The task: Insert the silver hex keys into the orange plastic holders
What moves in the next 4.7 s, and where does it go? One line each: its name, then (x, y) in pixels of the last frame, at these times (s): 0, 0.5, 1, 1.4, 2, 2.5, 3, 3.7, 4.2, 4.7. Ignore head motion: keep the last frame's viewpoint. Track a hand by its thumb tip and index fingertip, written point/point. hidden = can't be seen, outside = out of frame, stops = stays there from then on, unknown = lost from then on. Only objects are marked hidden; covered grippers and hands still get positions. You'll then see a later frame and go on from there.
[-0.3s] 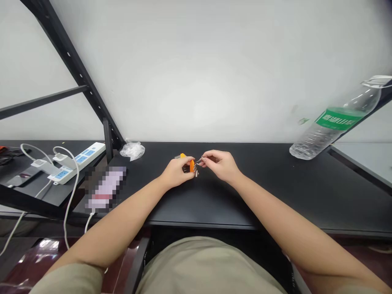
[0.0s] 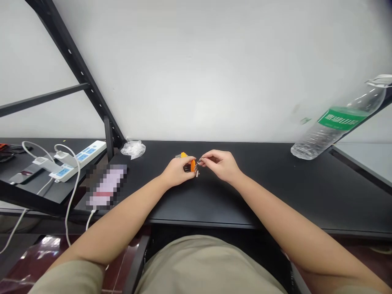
right hand: (203, 160)/(202, 161) (202, 165)/(198, 167) (198, 166)/(196, 166) (208, 165)/(202, 160) (210, 167)/(209, 169) (205, 162)/(206, 162) (204, 160)/(206, 160) (205, 162)/(206, 162) (205, 163)/(206, 163) (204, 165)/(204, 166)

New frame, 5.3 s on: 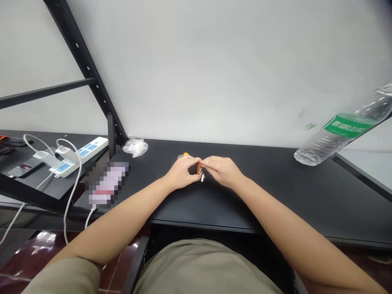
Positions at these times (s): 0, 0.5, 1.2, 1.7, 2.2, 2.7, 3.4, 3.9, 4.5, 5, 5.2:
orange plastic hex key holder: (198, 167) (194, 162) (195, 163) (196, 165) (196, 167) (196, 166) (195, 166) (211, 158) (221, 156) stops
orange plastic hex key holder: (186, 154) (186, 154) (186, 154) (186, 154) (186, 154) (186, 154) (187, 156) (187, 158) (196, 163) (204, 167) (205, 166)
small silver hex key: hidden (206, 169) (208, 164) (202, 160) (202, 160) (202, 161) (198, 162) hidden hidden hidden hidden
bunch of silver hex keys: (180, 157) hidden hidden hidden hidden hidden hidden hidden (191, 163) (197, 168) (197, 168)
left hand: (201, 175)/(205, 168) (199, 168)/(201, 155) (197, 172)/(197, 156) (198, 174)/(199, 164) (197, 174)/(199, 164) (198, 174)/(200, 165) (198, 172)/(199, 162) (194, 162)/(192, 147) (199, 171)/(199, 160) (205, 173)/(206, 164) (205, 173)/(207, 163)
right hand: (207, 168)/(198, 165) (210, 167)/(204, 162) (212, 169)/(210, 166) (210, 158)/(208, 157) (208, 160)/(207, 159) (208, 159)/(207, 159) (201, 167)/(194, 161) (212, 157)/(210, 152) (202, 158)/(200, 149) (202, 155)/(203, 158) (204, 154)/(204, 158)

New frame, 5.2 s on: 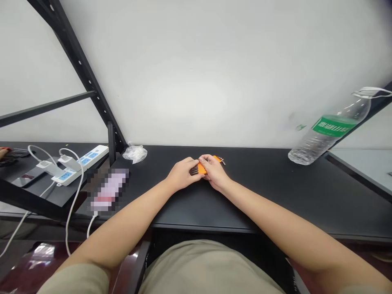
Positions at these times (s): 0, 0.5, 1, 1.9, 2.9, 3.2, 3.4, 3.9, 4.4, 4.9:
orange plastic hex key holder: (202, 169) (200, 168) (200, 168) (186, 164) stops
bunch of silver hex keys: (194, 171) (194, 170) (206, 167) (202, 175) (206, 176) stops
left hand: (203, 175)/(204, 166) (204, 173)/(206, 166) (204, 176)/(205, 160) (190, 169)/(189, 162) stops
right hand: (201, 158)/(201, 161) (200, 157)/(199, 160) (204, 155)/(204, 155) (199, 170)/(197, 171) (218, 172)/(213, 173) (214, 174)/(210, 176) (216, 172)/(213, 173) (214, 170)/(215, 172) (219, 170)/(216, 172) (221, 178)/(216, 178)

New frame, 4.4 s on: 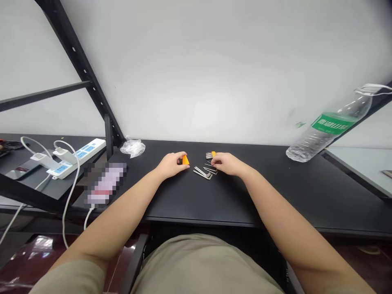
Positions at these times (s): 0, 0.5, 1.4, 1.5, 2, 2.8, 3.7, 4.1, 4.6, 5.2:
orange plastic hex key holder: (185, 160) (185, 160) (186, 161) (186, 161) (190, 170) (186, 161) (186, 160) (185, 159) (187, 161) (183, 161)
bunch of silver hex keys: (204, 172) (204, 172) (201, 176) (200, 176) (200, 177) (195, 171) stops
silver hex key: hidden hidden hidden hidden hidden hidden (196, 162) (195, 162) (196, 164) (186, 167)
left hand: (189, 167)/(188, 157) (189, 167)/(188, 157) (189, 168)/(189, 157) (189, 168)/(189, 157) (193, 177)/(194, 169) (189, 166)/(189, 159) (188, 167)/(187, 156) (188, 166)/(186, 155) (190, 167)/(189, 155) (184, 168)/(188, 156)
right hand: (217, 166)/(214, 168) (219, 173)/(213, 173) (215, 171)/(208, 175) (214, 166)/(208, 168) (205, 174)/(200, 177) (202, 174)/(195, 172) (202, 165)/(204, 165) (202, 164)/(203, 165) (200, 165)/(200, 168) (199, 178)/(200, 179)

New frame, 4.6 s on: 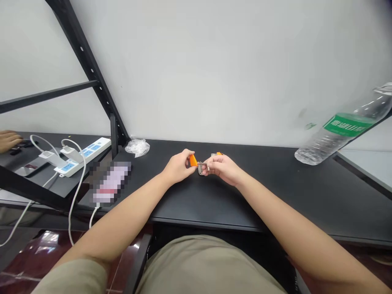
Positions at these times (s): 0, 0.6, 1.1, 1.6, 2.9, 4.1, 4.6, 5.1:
silver hex key: (203, 164) (192, 167) (193, 168) (193, 168) (195, 168) (197, 170) (198, 171) hidden
right hand: (206, 165)/(206, 169) (204, 179)/(205, 179) (206, 175)/(206, 178) (208, 168)/(208, 171) (212, 163)/(209, 165) (215, 161)/(211, 162) (209, 167)/(206, 170) (202, 169)/(199, 173)

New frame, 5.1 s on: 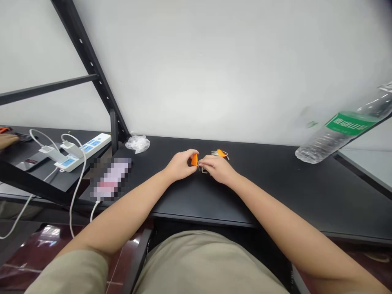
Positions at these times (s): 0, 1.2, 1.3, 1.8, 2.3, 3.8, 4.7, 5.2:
right hand: (202, 165)/(199, 170) (207, 170)/(209, 170) (207, 170)/(209, 170) (207, 165)/(211, 168) (210, 165)/(208, 167) (215, 168)/(216, 170) (209, 164)/(209, 166) (211, 163)/(211, 165)

